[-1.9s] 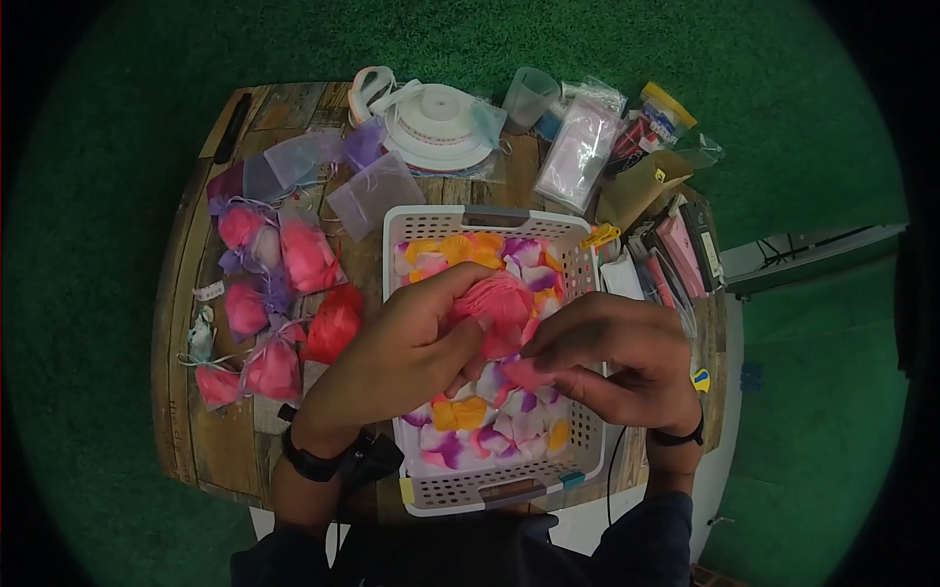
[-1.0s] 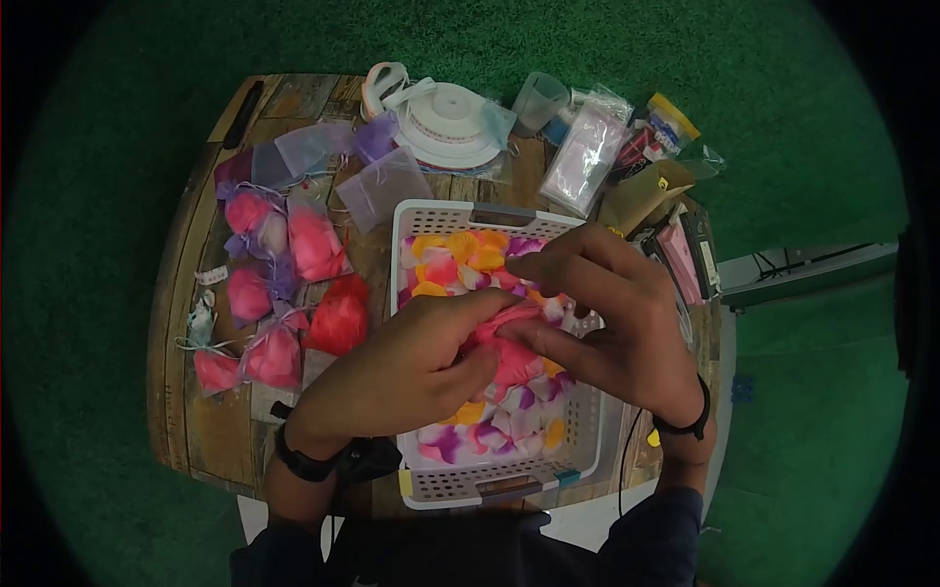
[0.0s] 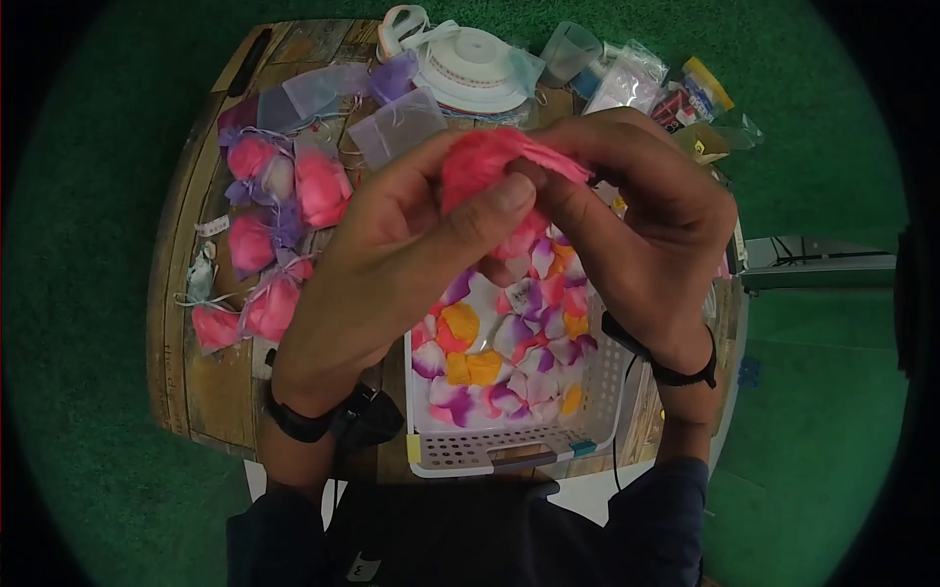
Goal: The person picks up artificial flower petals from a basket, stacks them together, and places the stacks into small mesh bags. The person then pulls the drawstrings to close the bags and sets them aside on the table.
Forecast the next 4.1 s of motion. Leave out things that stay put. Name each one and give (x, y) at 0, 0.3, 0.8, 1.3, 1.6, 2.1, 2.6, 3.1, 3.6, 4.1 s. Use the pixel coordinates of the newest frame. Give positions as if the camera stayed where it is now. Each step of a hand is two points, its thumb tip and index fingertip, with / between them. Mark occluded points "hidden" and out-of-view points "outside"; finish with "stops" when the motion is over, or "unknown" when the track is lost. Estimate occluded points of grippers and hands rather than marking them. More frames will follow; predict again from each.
stack of pink petals: (496, 173) (476, 160) (449, 140) (475, 158) (494, 172) (511, 192) (519, 217) (530, 242) (529, 245) (537, 233)
pink petal: hidden hidden hidden hidden (596, 296) (595, 268) (534, 295) hidden hidden hidden
left hand: (518, 201)/(518, 153) (483, 159)/(507, 146) (439, 141)/(456, 150) (469, 162)/(485, 164) (492, 177)/(508, 180) (511, 200)/(522, 202) (527, 242)/(533, 242) (536, 258)/(526, 274) (566, 299)/(543, 270) (552, 273)/(543, 255)
right hand: (543, 189)/(540, 147) (528, 174)/(521, 139) (464, 341)/(451, 326) (443, 327)/(450, 313) (596, 268)/(592, 246) (596, 269)/(595, 237) (563, 280)/(543, 236) (563, 256)/(565, 203) (563, 259)/(565, 217) (557, 243)/(550, 211)

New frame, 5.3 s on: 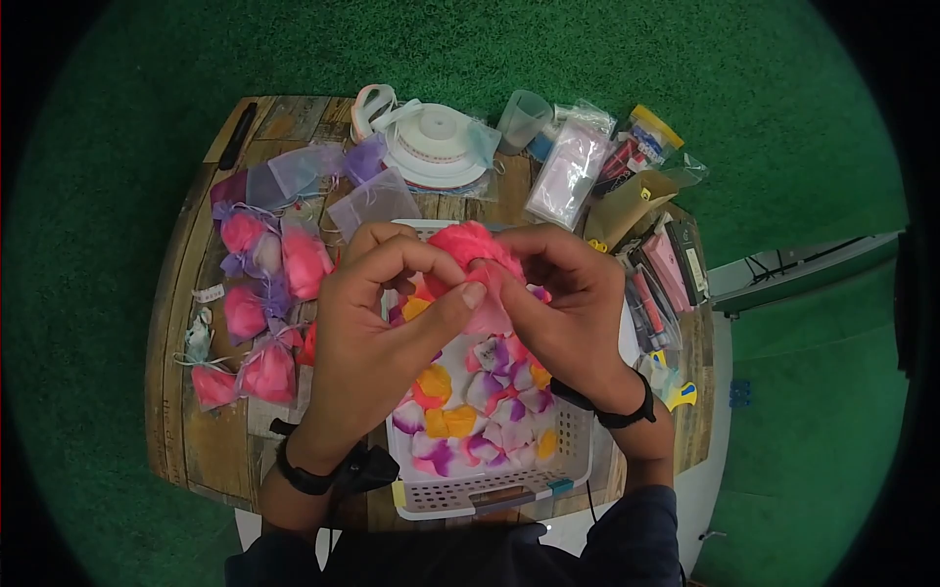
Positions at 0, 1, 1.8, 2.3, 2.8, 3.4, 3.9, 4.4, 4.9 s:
stack of pink petals: (474, 261) (472, 264) (485, 275) (491, 273) (487, 274) (476, 286) (473, 283) (476, 284) (526, 318)
left hand: (466, 295)/(451, 285) (444, 268)/(439, 257) (466, 283)/(455, 268) (460, 279)/(447, 267) (472, 288)/(440, 277) (476, 302)/(470, 249) (464, 290)/(464, 264) (467, 283)/(472, 274) (524, 329)/(527, 312)
right hand: (488, 277)/(487, 249) (511, 291)/(503, 218) (531, 288)/(505, 261) (518, 313)/(514, 255) (506, 304)/(504, 274) (492, 304)/(482, 277) (495, 300)/(491, 287) (479, 377)/(474, 363) (567, 388)/(587, 388)

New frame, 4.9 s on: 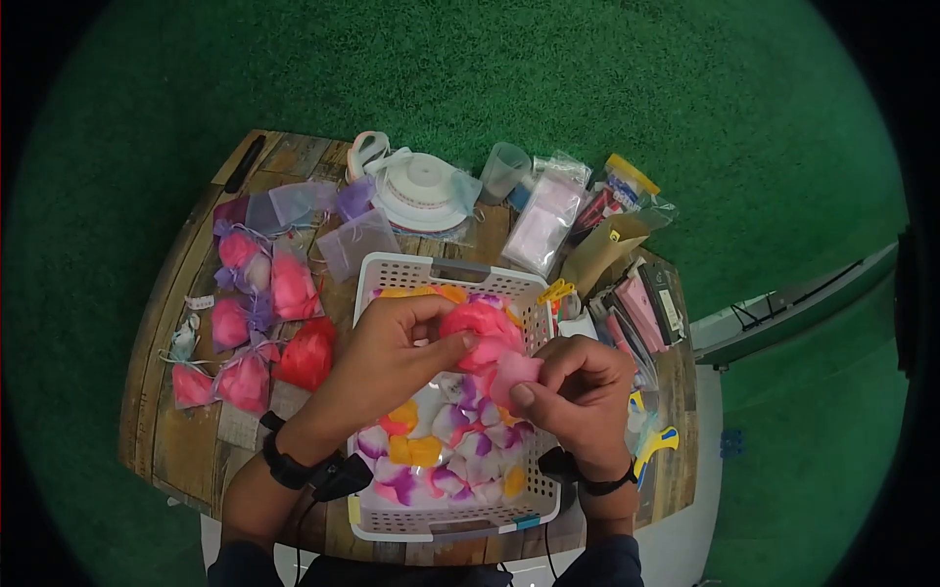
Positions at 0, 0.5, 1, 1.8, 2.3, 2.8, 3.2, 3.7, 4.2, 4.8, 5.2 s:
stack of pink petals: (479, 333) (532, 350) (564, 317) (572, 336) (573, 338) (582, 339) (570, 332) (580, 338) (577, 336) (576, 341) (584, 356)
pink petal: (514, 379) (570, 444) (565, 357) hidden hidden hidden hidden hidden hidden hidden hidden
left hand: (475, 342)/(481, 330) (521, 367)/(527, 339) (555, 342)/(561, 303) (563, 357)/(572, 320) (560, 352)/(569, 320) (557, 351)/(565, 323) (552, 341)/(561, 315) (557, 347)/(568, 317) (554, 346)/(569, 312) (568, 362)/(577, 321) (589, 390)/(580, 327)
right hand: (512, 394)/(533, 396) (575, 448)/(577, 414) (575, 375)/(574, 350) (587, 352)/(581, 343) (587, 349)/(579, 342) (624, 343)/(617, 336) (634, 361)/(628, 345) (623, 361)/(617, 350) (606, 377)/(606, 364) (585, 358)/(594, 353) (593, 356)/(602, 358)

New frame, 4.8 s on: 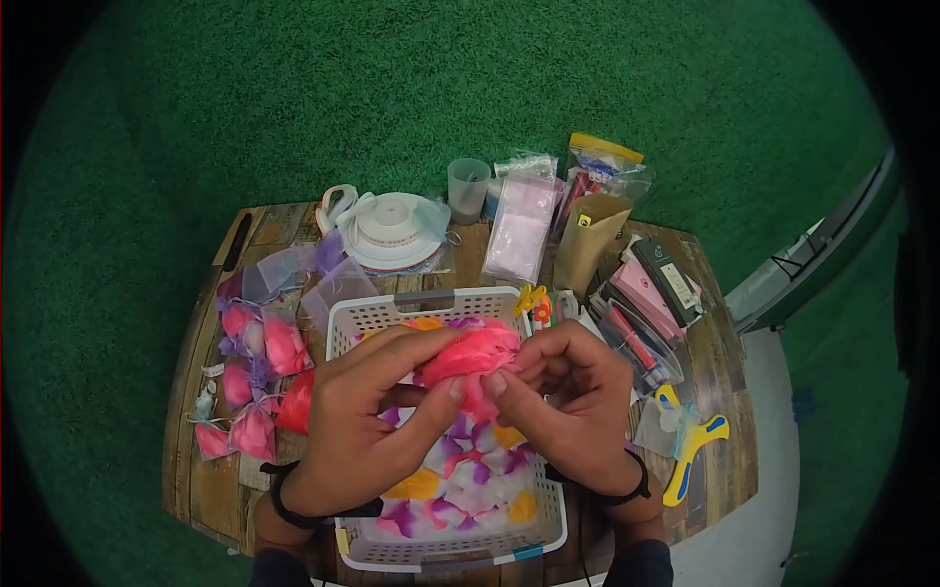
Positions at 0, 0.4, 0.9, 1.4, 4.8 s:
stack of pink petals: (473, 360) (485, 375) (498, 392) (485, 380) hidden
left hand: (457, 387)/(465, 337) (486, 417)/(471, 343) (488, 436)/(477, 360) (489, 434)/(474, 364) (481, 410)/(478, 388)
right hand: (495, 377)/(510, 369) (505, 373)/(521, 373) (508, 383)/(503, 333) (505, 385)/(506, 345) unknown

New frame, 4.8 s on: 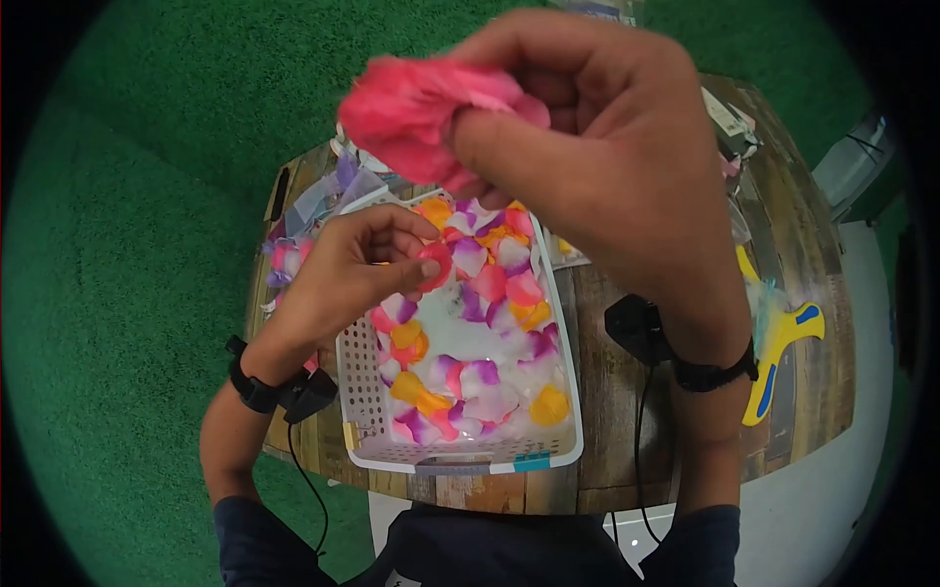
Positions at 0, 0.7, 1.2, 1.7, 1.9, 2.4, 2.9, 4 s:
stack of pink petals: hidden (378, 163) (386, 169) (378, 156) (376, 148) (384, 118) (363, 163) (349, 183)
left hand: (435, 272)/(433, 248) (342, 175)/(353, 160) (329, 180)/(348, 165) (325, 182)/(344, 161) (328, 185)/(344, 161) (322, 198)/(342, 147) (341, 197)/(351, 137) (331, 188)/(359, 158)

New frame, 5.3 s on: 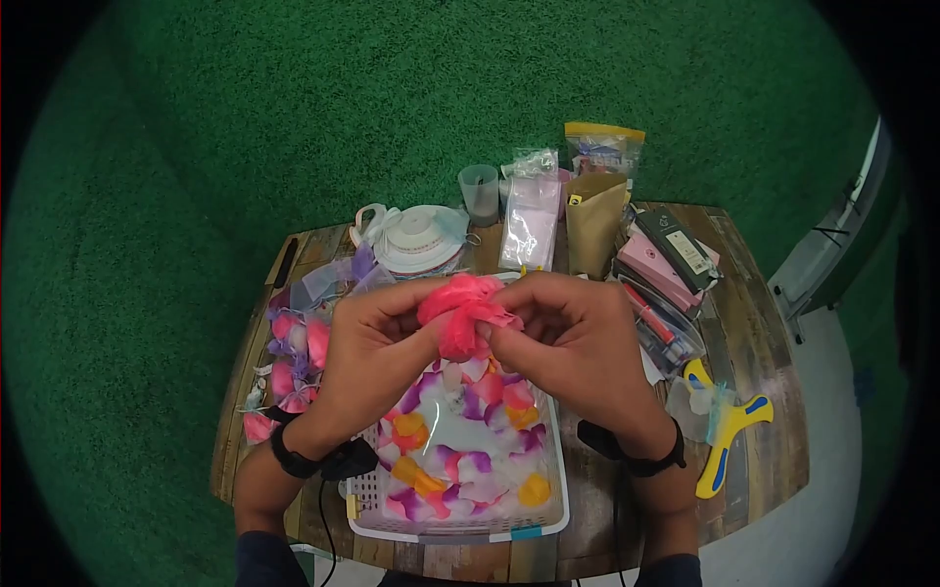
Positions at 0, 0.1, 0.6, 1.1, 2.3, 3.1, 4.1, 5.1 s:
stack of pink petals: (464, 311) (466, 309) (468, 306) (455, 286) (451, 310) (457, 305) (457, 331) (584, 218)
left hand: (461, 320)/(473, 284) (456, 321)/(470, 283) (463, 334)/(468, 284) (438, 302)/(446, 267) (447, 325)/(454, 287) (454, 333)/(458, 286) (449, 370)/(452, 311) (479, 358)/(492, 328)
right hand: (490, 331)/(489, 318) (490, 330)/(489, 318) (493, 321)/(495, 313) (536, 298)/(533, 283) (504, 311)/(500, 301) (494, 308)/(501, 312) (492, 353)/(490, 311) (599, 233)/(592, 202)

